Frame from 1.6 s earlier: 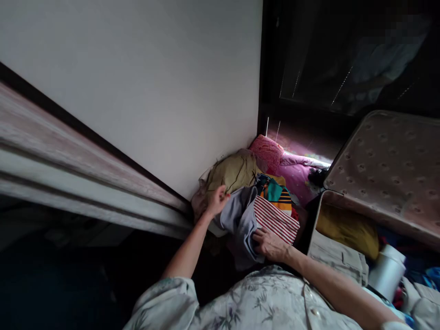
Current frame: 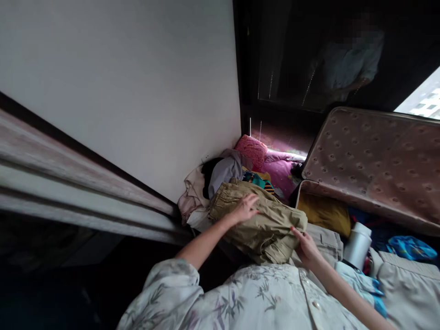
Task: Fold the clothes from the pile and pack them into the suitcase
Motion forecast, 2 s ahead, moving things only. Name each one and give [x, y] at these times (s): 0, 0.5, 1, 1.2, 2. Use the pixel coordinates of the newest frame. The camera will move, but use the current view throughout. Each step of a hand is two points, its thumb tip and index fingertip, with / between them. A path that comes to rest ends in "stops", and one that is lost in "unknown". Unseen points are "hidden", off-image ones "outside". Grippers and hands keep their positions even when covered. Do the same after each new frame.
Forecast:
khaki shorts: [260, 221] [268, 216] [286, 225] [289, 246] [271, 204]
left hand: [265, 211]/[267, 204] [252, 197]/[256, 192] [251, 210]/[251, 202] [262, 235]/[262, 216] [243, 222]/[250, 217]
right hand: [289, 232]/[289, 230] [302, 229]/[298, 233] [298, 260]/[271, 253] [307, 253]/[284, 249] [316, 219]/[318, 221]

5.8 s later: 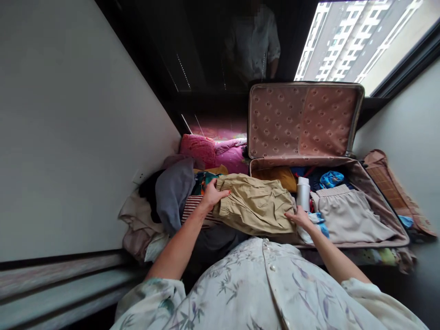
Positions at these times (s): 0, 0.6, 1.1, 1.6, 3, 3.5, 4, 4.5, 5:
khaki shorts: [254, 204] [244, 204] [253, 204] [214, 205] [231, 202] [293, 202] [334, 179] [337, 174] [334, 176]
left hand: [229, 191]/[223, 183] [243, 205]/[244, 196] [245, 204]/[239, 193] [203, 200]/[211, 201] [213, 194]/[216, 196] [282, 191]/[276, 189] [331, 163]/[331, 161] [332, 193]/[331, 175] [334, 201]/[331, 185]
right hand: [287, 212]/[292, 209] [274, 211]/[277, 208] [287, 201]/[286, 197] [217, 222]/[212, 200] [265, 197]/[254, 195] [308, 207]/[304, 203] [341, 190]/[339, 190] [335, 184]/[339, 174] [327, 180]/[328, 169]

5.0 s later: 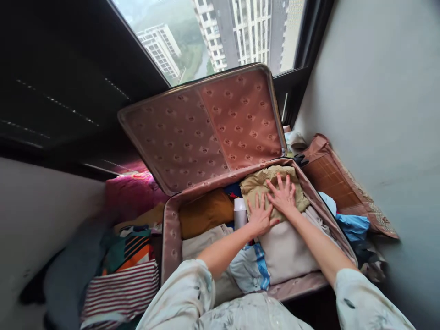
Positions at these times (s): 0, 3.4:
khaki shorts: [273, 192] [214, 276]
lavender-gray garment: [74, 270] [143, 277]
left hand: [279, 224]/[274, 201] [142, 319]/[145, 306]
right hand: [268, 196]/[267, 182] [156, 326]/[179, 269]

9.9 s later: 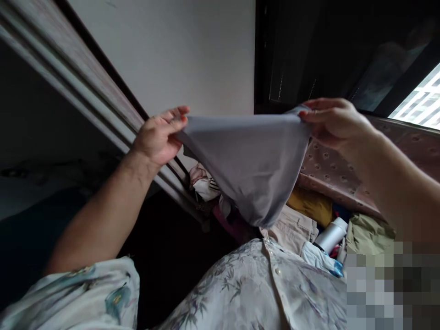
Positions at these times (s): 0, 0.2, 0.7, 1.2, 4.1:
lavender-gray garment: [251, 163] [256, 153] [231, 143] [243, 160] [234, 183]
left hand: [199, 122]/[192, 110] [206, 124]/[203, 107] [187, 101]/[179, 94] [273, 119]/[271, 116] [222, 179]/[226, 183]
right hand: [304, 112]/[296, 116] [312, 85]/[291, 97] [282, 104]/[278, 109] [275, 175]/[272, 175] [220, 186]/[225, 175]

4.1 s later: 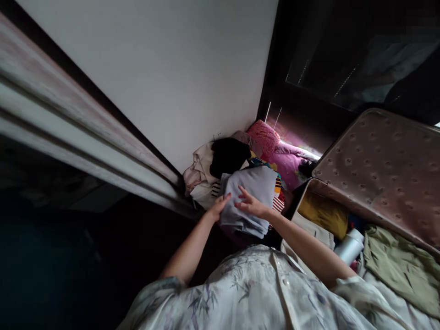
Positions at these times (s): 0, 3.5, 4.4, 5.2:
lavender-gray garment: [249, 198] [335, 222] [319, 214] [325, 218]
left hand: [234, 192]/[236, 195] [324, 211]/[325, 198] [313, 213]/[311, 198] [235, 176]/[233, 171]
right hand: [235, 207]/[237, 187] [334, 248]/[334, 244] [319, 217]/[325, 213] [315, 238]/[318, 233]

